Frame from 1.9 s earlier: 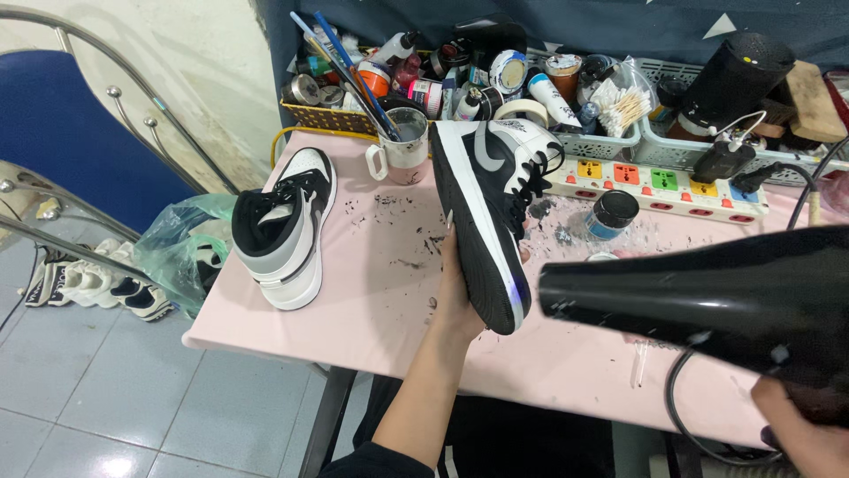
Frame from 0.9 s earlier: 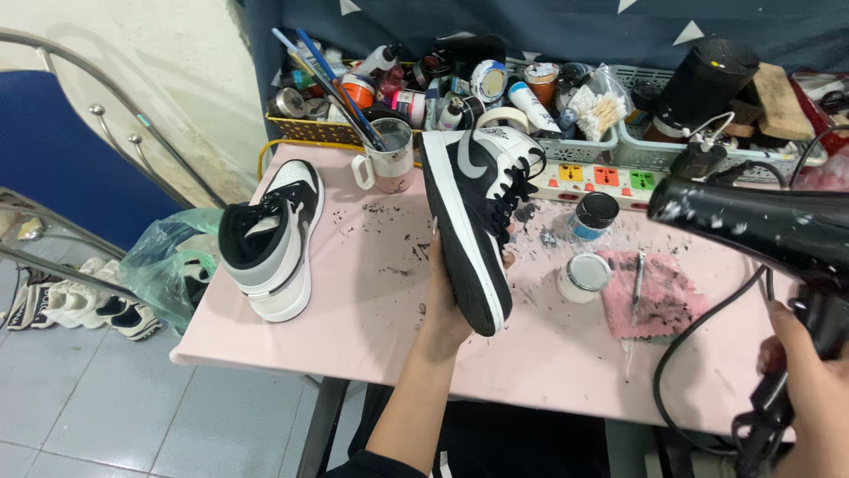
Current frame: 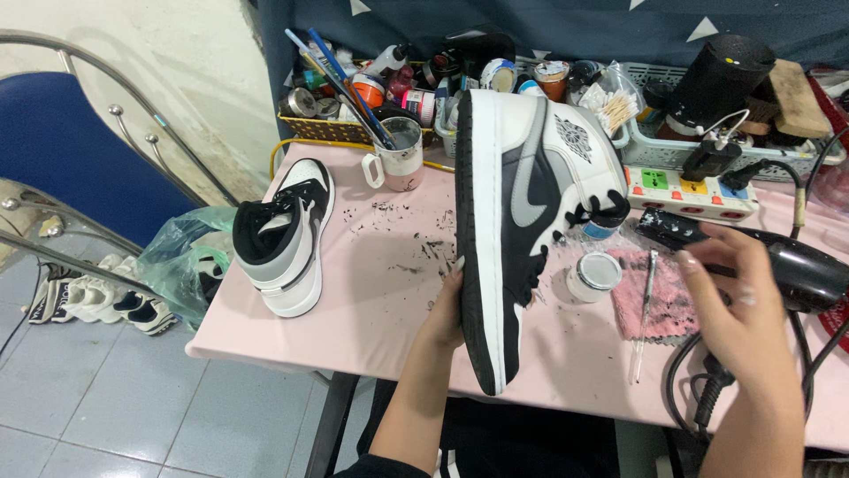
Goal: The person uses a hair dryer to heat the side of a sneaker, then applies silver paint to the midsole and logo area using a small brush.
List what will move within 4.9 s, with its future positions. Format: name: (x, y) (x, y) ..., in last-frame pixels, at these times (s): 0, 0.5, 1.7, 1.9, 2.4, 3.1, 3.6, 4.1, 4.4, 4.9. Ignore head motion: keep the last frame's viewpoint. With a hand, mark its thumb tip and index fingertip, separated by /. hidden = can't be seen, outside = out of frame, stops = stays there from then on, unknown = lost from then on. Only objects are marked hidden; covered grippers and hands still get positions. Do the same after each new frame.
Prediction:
black, white and grey sneaker: (524, 219) (539, 231) (556, 252) (576, 255) (578, 261) (566, 249) (547, 252) (555, 260) (564, 269) (564, 274)
left hand: (457, 265)/(493, 263) (469, 291)/(489, 269) (482, 333)/(486, 241) (487, 320)/(507, 245) (465, 294)/(518, 242) (484, 272)/(494, 231) (473, 272)/(354, 243) (484, 298)/(402, 243) (483, 309)/(405, 251) (414, 338)/(365, 271)
right hand: (689, 266)/(711, 235) (631, 225)/(628, 196) (694, 173)/(627, 172) (670, 174)/(639, 180) (674, 191)/(659, 206) (668, 191)/(689, 210) (680, 201)/(686, 224) (693, 226)/(685, 242) (710, 239)/(696, 252) (698, 255)/(683, 260)

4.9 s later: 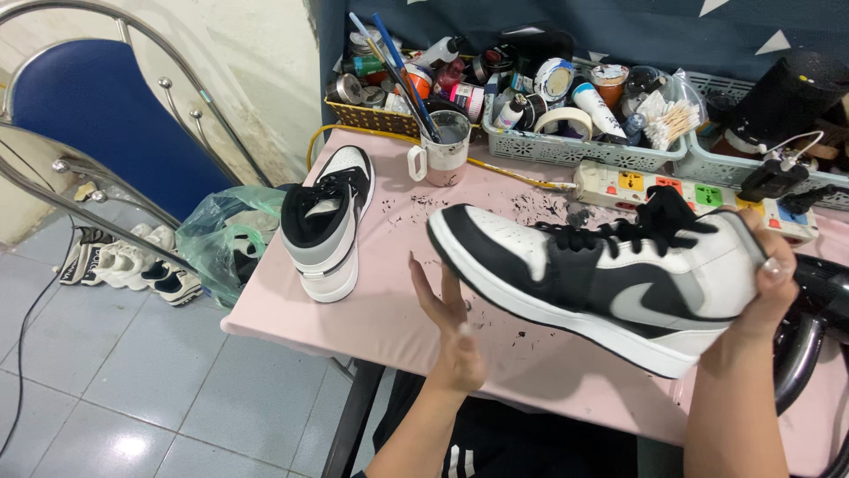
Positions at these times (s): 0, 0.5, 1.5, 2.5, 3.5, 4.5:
black, white and grey sneaker: (604, 281) (534, 260) (472, 256) (467, 236) (481, 236) (481, 236)
thin silver paintbrush: (714, 380) (714, 380) (714, 380) (751, 265) (407, 35) (405, 39)
bunch of long paintbrushes: (397, 77) (397, 77) (397, 77) (397, 77) (375, 41) (380, 44)
left hand: (463, 333)/(412, 261) (372, 306)/(407, 237) (484, 267)/(480, 228) (587, 263)/(573, 232) (409, 75)/(383, 62) (412, 90)/(389, 67)
right hand: (760, 275)/(738, 279) (645, 301)/(663, 284) (505, 310)/(525, 292) (731, 295)/(745, 278) (432, 75)/(439, 65) (432, 71)/(446, 65)

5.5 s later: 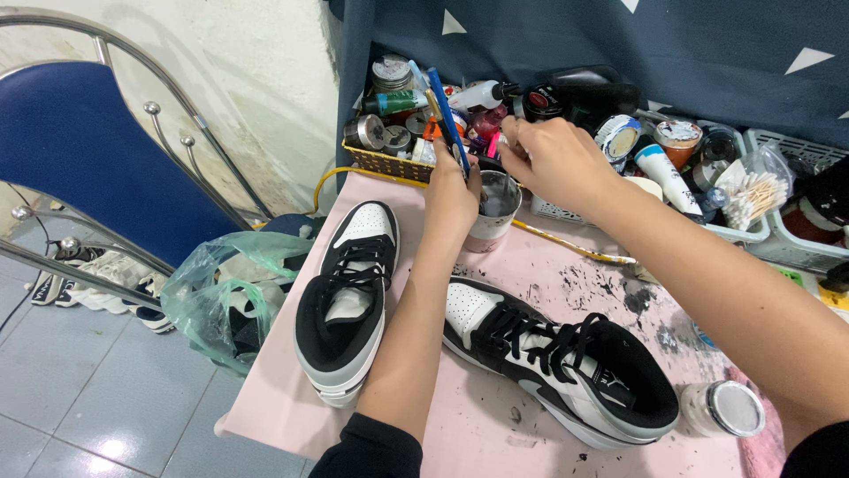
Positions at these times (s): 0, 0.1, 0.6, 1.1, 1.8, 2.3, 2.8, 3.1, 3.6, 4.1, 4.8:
thin silver paintbrush: (504, 166) (504, 166) (491, 170) (509, 166) (498, 170) (525, 164) (520, 165) (528, 164) (529, 176) (517, 179) (527, 179)
bunch of long paintbrushes: (443, 119) (443, 120) (443, 119) (441, 119) (448, 120) (454, 121) (464, 120) (459, 122) stops
right hand: (501, 149)/(515, 142) (500, 150)/(516, 145) (493, 160)/(508, 151) (505, 153)/(523, 146) (501, 163)/(513, 153) (517, 151)/(537, 145) (520, 166)/(532, 158) (524, 167)/(536, 157) (528, 163)/(543, 154) (517, 162)/(537, 156) (527, 160)/(547, 151)

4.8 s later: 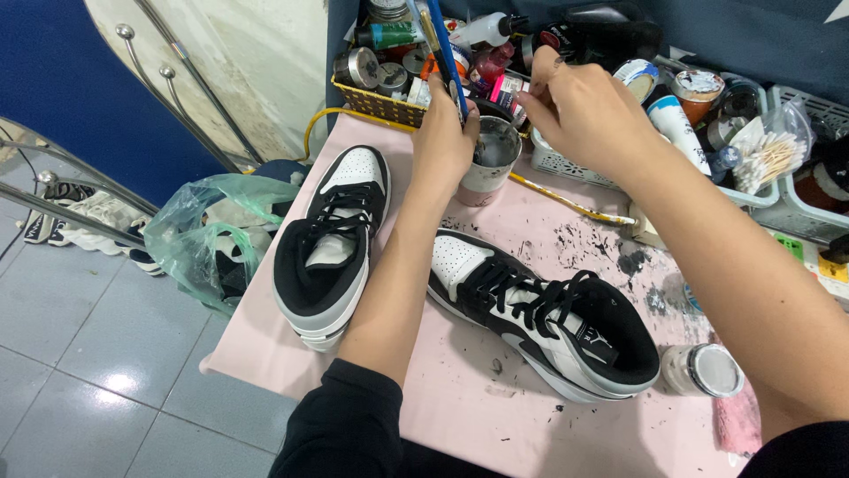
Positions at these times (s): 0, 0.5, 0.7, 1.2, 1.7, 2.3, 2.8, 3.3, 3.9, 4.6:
thin silver paintbrush: (517, 117) (508, 116) (499, 116) (513, 114) (507, 122) (511, 117) (496, 117) (509, 116) (516, 113) (501, 114)
right hand: (520, 97)/(542, 88) (508, 98)/(531, 91) (502, 110)/(523, 100) (516, 87)/(536, 82) (515, 125)/(524, 105) (516, 105)/(532, 85) (504, 114)/(520, 96) (512, 97)/(530, 81) (519, 101)/(534, 86) (509, 106)/(525, 87)

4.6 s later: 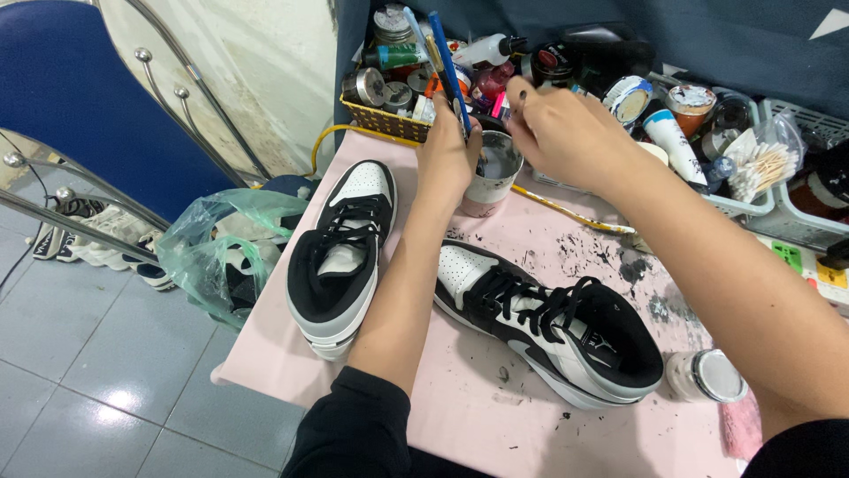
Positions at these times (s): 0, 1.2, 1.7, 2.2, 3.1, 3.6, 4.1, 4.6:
thin silver paintbrush: (504, 130) (503, 126) (513, 125) (712, 130) outside outside outside outside
small silver-white paint jar: (706, 377) (706, 377) (706, 377) (706, 377) (706, 377) (703, 335) stops
paint-stained pink cloth: (740, 429) (740, 429) (740, 429) (740, 429) (740, 429) (740, 429) (802, 417) outside
bunch of long paintbrushes: (444, 73) (444, 71) (444, 69) (448, 77) (495, 106) stops
left hand: (477, 129)/(448, 94) (476, 128)/(447, 92) (477, 127)/(449, 92) (498, 133)/(448, 112) outside/(743, 433) (730, 403)/(721, 357) (738, 389)/(737, 359) (743, 433)/(776, 377)
right hand: (512, 123)/(527, 105) (504, 107)/(524, 103) (517, 103)/(538, 103) (717, 109)/(734, 121) outside outside outside outside

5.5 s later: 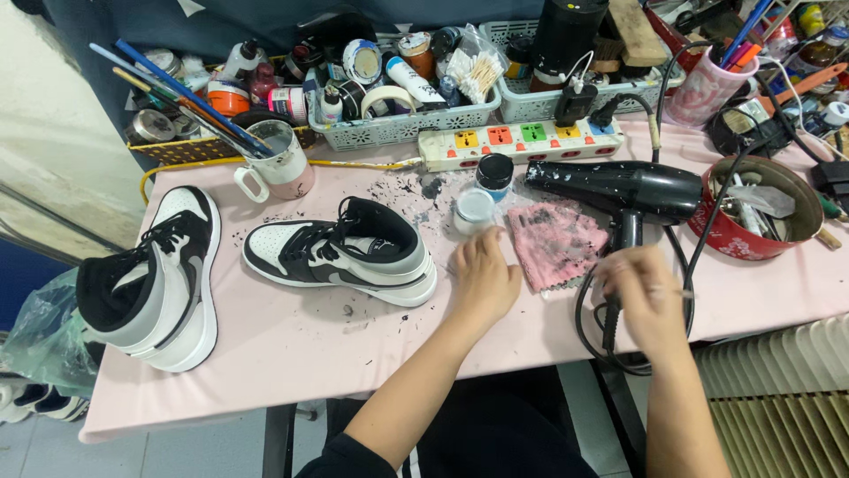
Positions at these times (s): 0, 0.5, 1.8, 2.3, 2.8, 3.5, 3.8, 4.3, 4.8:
thin silver paintbrush: (637, 283) (596, 206) (593, 220) (638, 247) (600, 240) (602, 239) (544, 178) (466, 182) (539, 160)
paint jar with black lid and blue label: (494, 177) (494, 177) (482, 241) (478, 243) (486, 243) (380, 104) (380, 104) (356, 150) (435, 129)
small silver-white paint jar: (474, 212) (441, 178) stops
left hand: (512, 267)/(492, 227) (499, 259)/(476, 222) (499, 263)/(469, 213) (504, 257)/(469, 215) (513, 260)/(476, 222) (456, 228)/(443, 175) (396, 141)/(373, 131) (391, 201)/(380, 167) (436, 206)/(481, 151)
right hand: (615, 267)/(611, 266) (594, 221)/(584, 211) (614, 225)/(606, 221) (629, 238)/(628, 243) (601, 227)/(591, 224) (597, 228)/(589, 222) (510, 206)/(511, 196) (444, 192)/(453, 166) (512, 160)/(527, 165)

